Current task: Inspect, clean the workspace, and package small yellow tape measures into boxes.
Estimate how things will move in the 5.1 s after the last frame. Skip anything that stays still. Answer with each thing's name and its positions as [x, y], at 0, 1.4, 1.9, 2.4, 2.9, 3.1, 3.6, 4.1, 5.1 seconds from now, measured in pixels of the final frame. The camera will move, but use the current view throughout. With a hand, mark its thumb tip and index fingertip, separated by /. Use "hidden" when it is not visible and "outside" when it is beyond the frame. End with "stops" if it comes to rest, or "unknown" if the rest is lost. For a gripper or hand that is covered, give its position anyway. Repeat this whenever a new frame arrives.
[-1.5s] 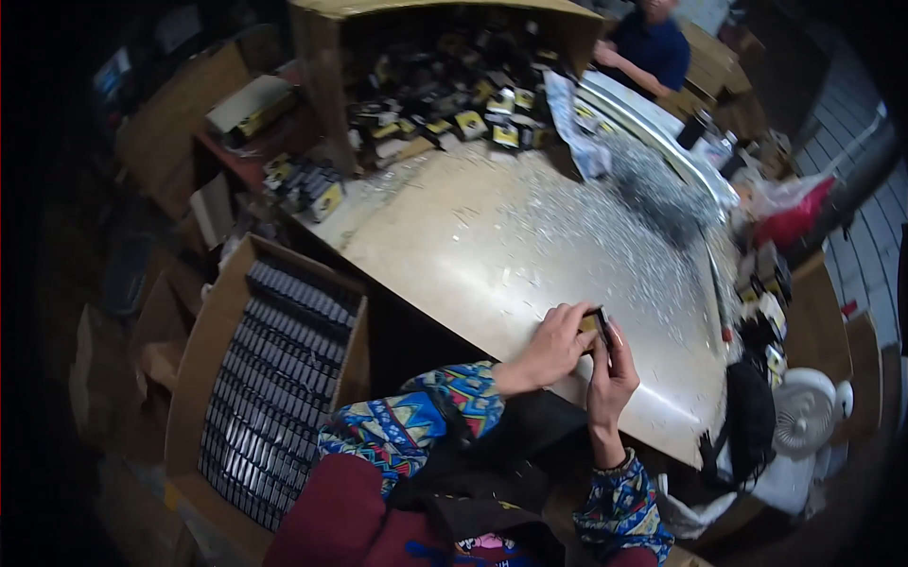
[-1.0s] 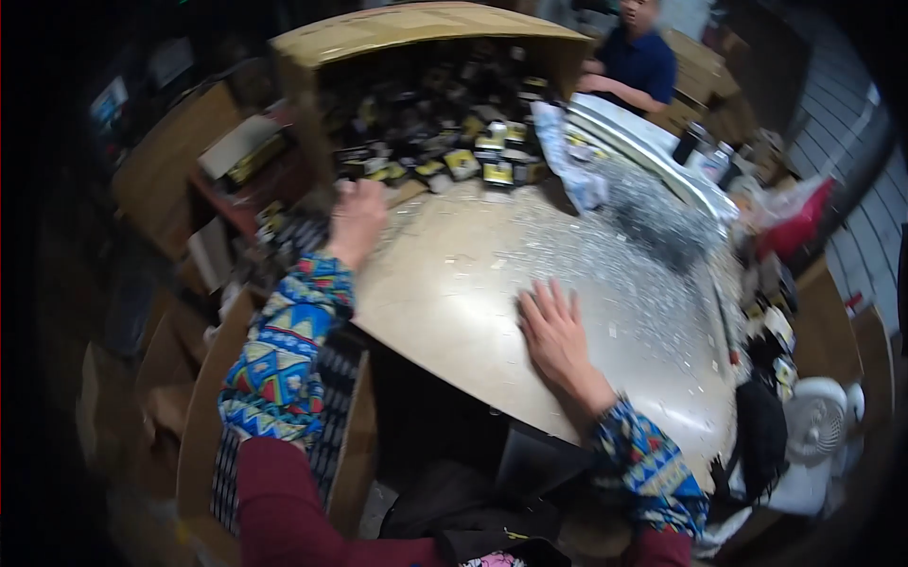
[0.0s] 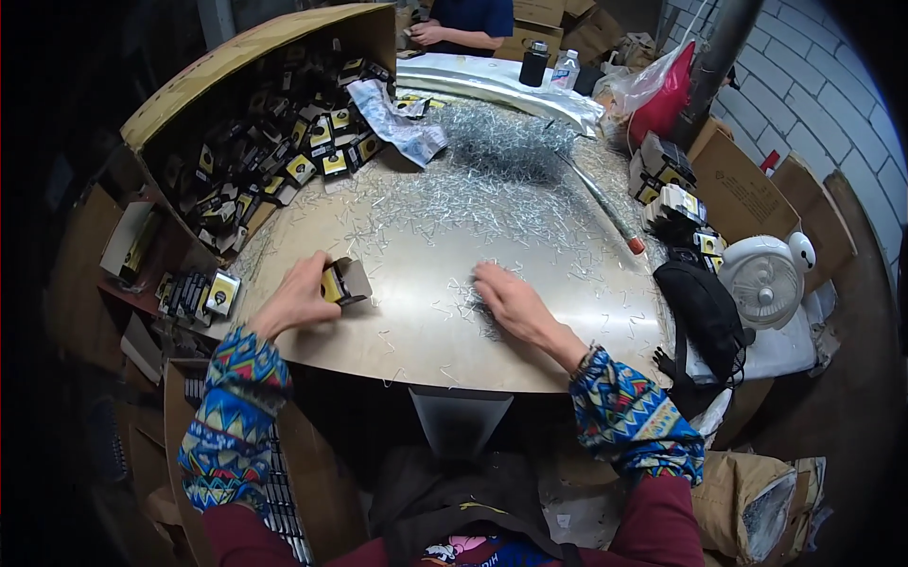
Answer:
small black and yellow box: [342, 282] [447, 462] [423, 458] [435, 425] [443, 395] [446, 395] [433, 394] [445, 401] [408, 380]
left hand: [328, 308]/[331, 267] [476, 479]/[446, 459] [439, 469]/[408, 429] [453, 439]/[415, 389] [457, 424]/[413, 372] [457, 424]/[409, 370] [453, 411]/[413, 371] [458, 427]/[408, 358] [435, 405]/[380, 355]
right hand: [480, 289]/[476, 270] [464, 476]/[440, 458] [452, 442]/[444, 427] [450, 420]/[441, 406] [473, 380]/[472, 373] [482, 372]/[480, 365] [453, 388]/[448, 360] [451, 350]/[433, 340] [441, 375]/[434, 353]

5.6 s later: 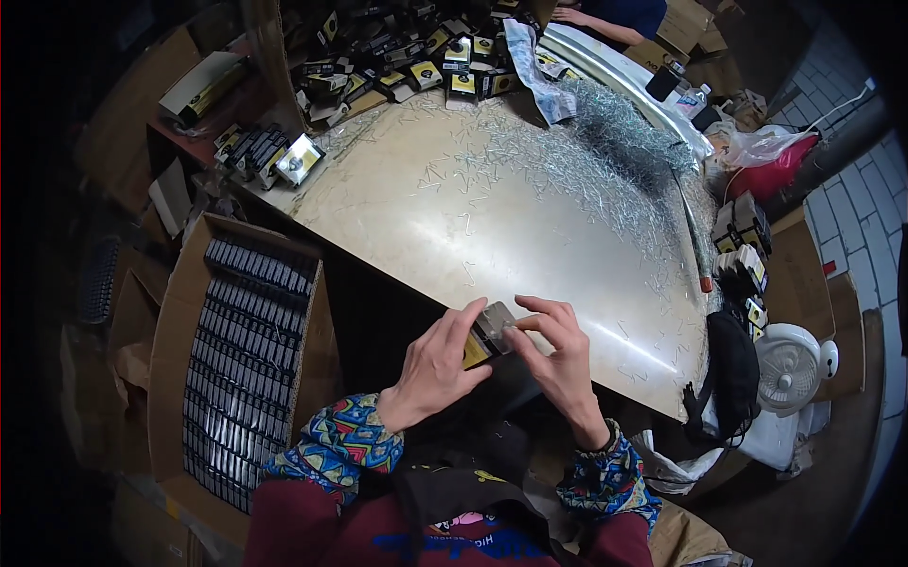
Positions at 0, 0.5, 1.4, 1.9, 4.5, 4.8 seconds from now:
small black and yellow box: [487, 336] [512, 331] [493, 333] [490, 338] [301, 163] [301, 163]
small black and yellow box: hidden hidden hidden hidden [408, 176] [448, 195]
left hand: [486, 368]/[481, 298] [505, 376]/[487, 293] [496, 358]/[481, 291] [501, 361]/[486, 313] [431, 192]/[422, 186] [433, 218]/[461, 188]
right hand: [513, 330]/[517, 321] [550, 317]/[544, 310] [526, 343]/[532, 322] [492, 354]/[503, 323] [570, 217]/[572, 200] [600, 287]/[600, 263]

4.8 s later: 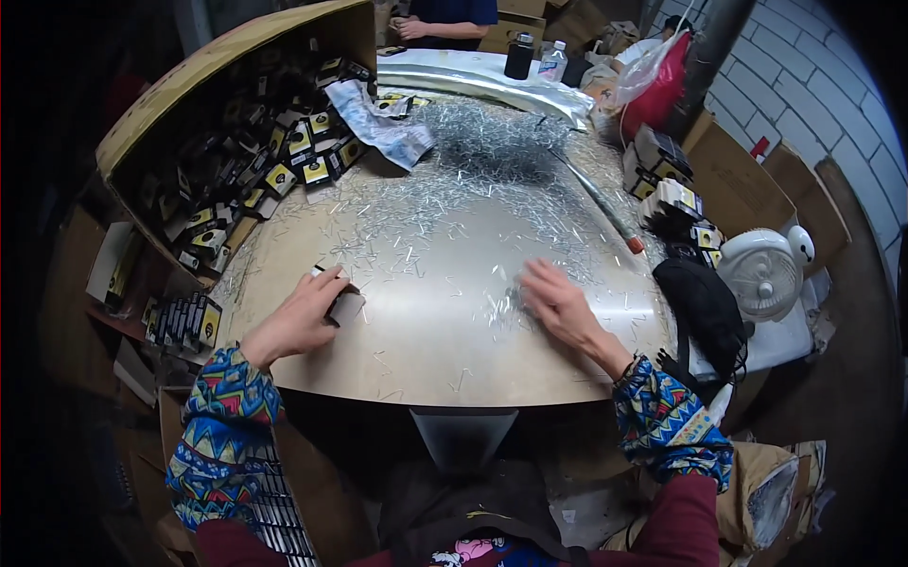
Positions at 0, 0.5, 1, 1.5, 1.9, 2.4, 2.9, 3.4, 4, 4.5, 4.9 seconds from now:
small black and yellow box: [336, 295] [352, 371] [398, 479] [459, 492] [461, 489] [427, 484] [429, 452] [424, 435] [417, 439] [422, 432] [513, 347]
left hand: [333, 322]/[345, 283] [344, 352]/[332, 323] [381, 463]/[388, 456] [461, 478]/[462, 467] [484, 494]/[453, 464] [451, 496]/[413, 457] [457, 459]/[405, 418] [443, 442]/[407, 411] [434, 437]/[397, 404] [425, 420]/[400, 401] [432, 409]/[408, 372]
right hand: [522, 305]/[512, 282] [507, 311]/[510, 279] [466, 317]/[469, 284] [458, 434]/[449, 400] [475, 467]/[455, 452] [432, 495]/[424, 449] [464, 453]/[457, 430] [435, 448]/[431, 424] [421, 433]/[410, 414] [433, 445]/[426, 422] [506, 356]/[510, 330]

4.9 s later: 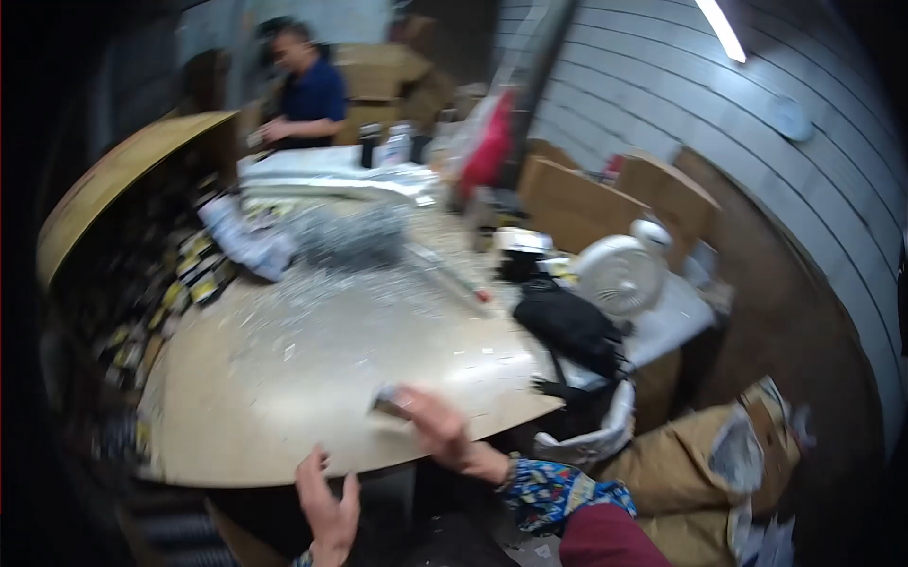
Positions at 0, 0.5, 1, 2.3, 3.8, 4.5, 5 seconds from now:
small black and yellow box: [393, 404] [234, 417] hidden [159, 427] stops
small black and yellow box: hidden [128, 353] [122, 338] [288, 514] [408, 548] [382, 550] [357, 506]
left hand: [354, 476]/[323, 447] [245, 427]/[231, 419] [142, 361]/[139, 350] [286, 500]/[271, 479] [403, 538]/[406, 524] [404, 560]/[367, 532] [392, 515]/[338, 490]
right hand: [402, 418]/[396, 395] [389, 420]/[377, 392] [323, 413]/[306, 398] [334, 397]/[325, 369] [407, 481]/[380, 477] [399, 520]/[387, 511] [386, 502]/[384, 496]

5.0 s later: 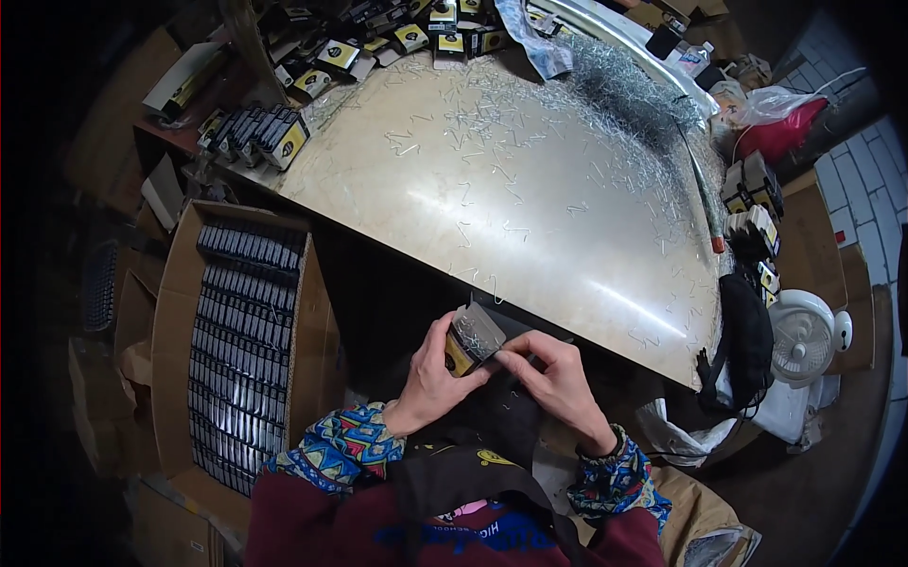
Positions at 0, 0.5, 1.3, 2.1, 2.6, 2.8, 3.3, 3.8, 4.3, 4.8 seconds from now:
small black and yellow box: [471, 340] [482, 330] [485, 320] [485, 325] [504, 314] [596, 270] [402, 175] [307, 140] stops
small black and yellow box: [338, 57] [338, 57] [338, 57] [338, 57] [338, 57] [338, 57] [338, 57] [345, 64] [413, 295] [466, 403]
left hand: [487, 368]/[456, 309] [494, 355]/[465, 302] [498, 346]/[471, 278] [487, 346]/[475, 298] [511, 329]/[498, 276] [531, 311]/[516, 248] [337, 105]/[342, 82] [332, 76]/[345, 47] [401, 257]/[416, 252] [470, 387]/[472, 377]
right hand: [503, 356]/[504, 348] [505, 347]/[514, 322] [507, 337]/[520, 304] [497, 327]/[497, 309] [517, 325]/[519, 305] [621, 289]/[629, 265] [497, 215]/[497, 179] [572, 200]/[580, 175] [600, 221]/[605, 195] [500, 255]/[510, 226]

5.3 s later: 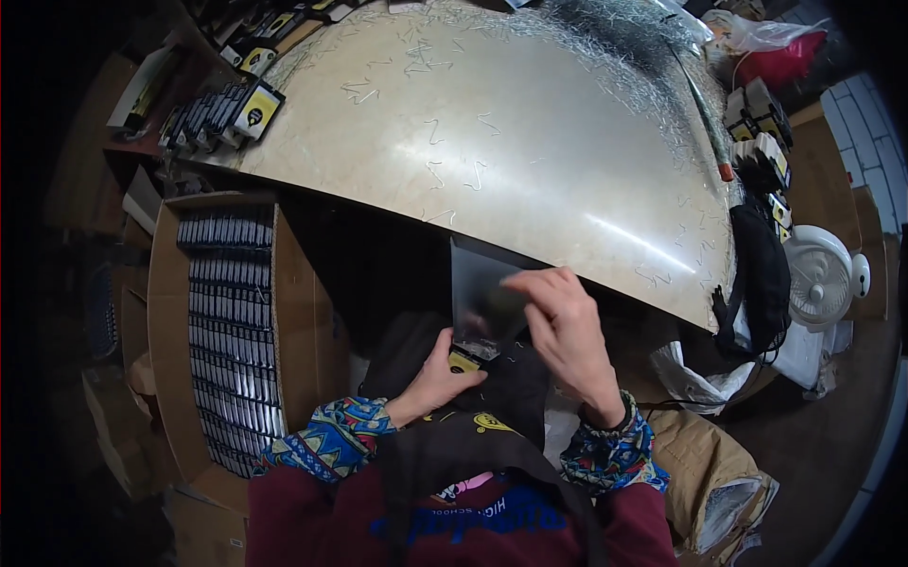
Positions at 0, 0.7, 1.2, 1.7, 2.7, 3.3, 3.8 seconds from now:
small black and yellow box: [465, 360] [440, 330] [448, 304] [449, 296] hidden hidden [259, 126]
small black and yellow box: outside outside outside outside outside [428, 18] [383, 290]
left hand: [482, 368]/[467, 336] [462, 351]/[424, 294] [468, 311]/[441, 270] [462, 308]/[442, 267] [391, 5]/outside [401, 44]/[404, 9] [371, 269]/[382, 261]
right hand: [535, 306]/[512, 284] [459, 348]/[457, 321] [466, 312]/[462, 291] [466, 299]/[466, 280] [484, 65]/[490, 45] [611, 132]/[616, 116] [534, 154]/[536, 125]

